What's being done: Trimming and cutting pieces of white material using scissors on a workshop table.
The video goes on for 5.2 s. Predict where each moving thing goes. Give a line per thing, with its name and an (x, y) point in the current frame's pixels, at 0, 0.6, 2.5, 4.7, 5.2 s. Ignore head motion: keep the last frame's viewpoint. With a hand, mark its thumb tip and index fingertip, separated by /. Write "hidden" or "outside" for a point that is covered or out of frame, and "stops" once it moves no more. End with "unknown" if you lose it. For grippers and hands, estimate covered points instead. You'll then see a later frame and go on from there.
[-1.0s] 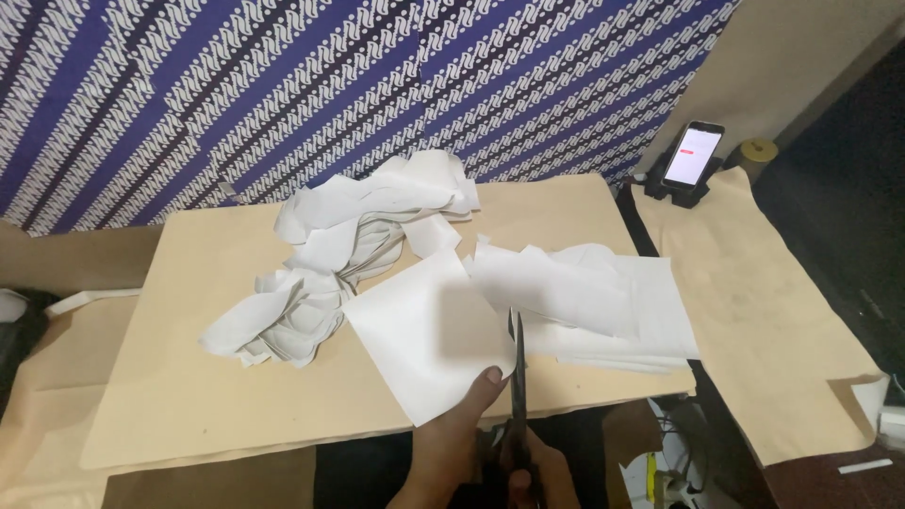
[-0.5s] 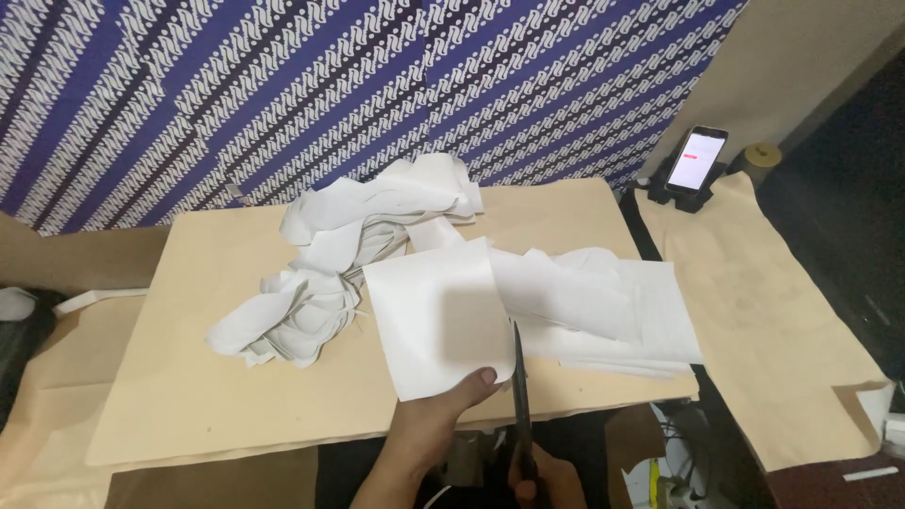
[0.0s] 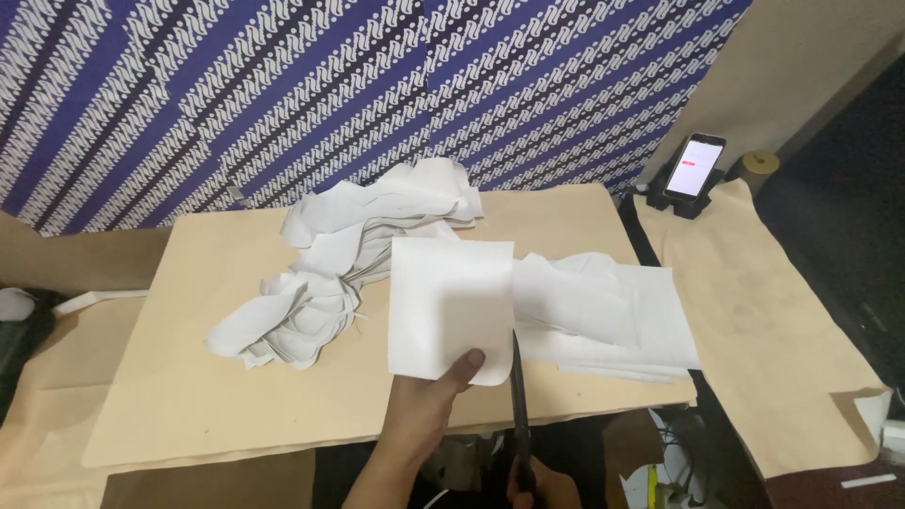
square piece of white material: (451, 310) (468, 328) (503, 312) (535, 377) (520, 364)
left hand: (481, 355)/(454, 312) (491, 376)/(471, 336) (508, 370)/(491, 310) (523, 394)/(528, 319) (516, 386)/(517, 313)
right hand: (517, 473)/(513, 484) (503, 455)/(509, 479) (508, 477)/(506, 488) unknown

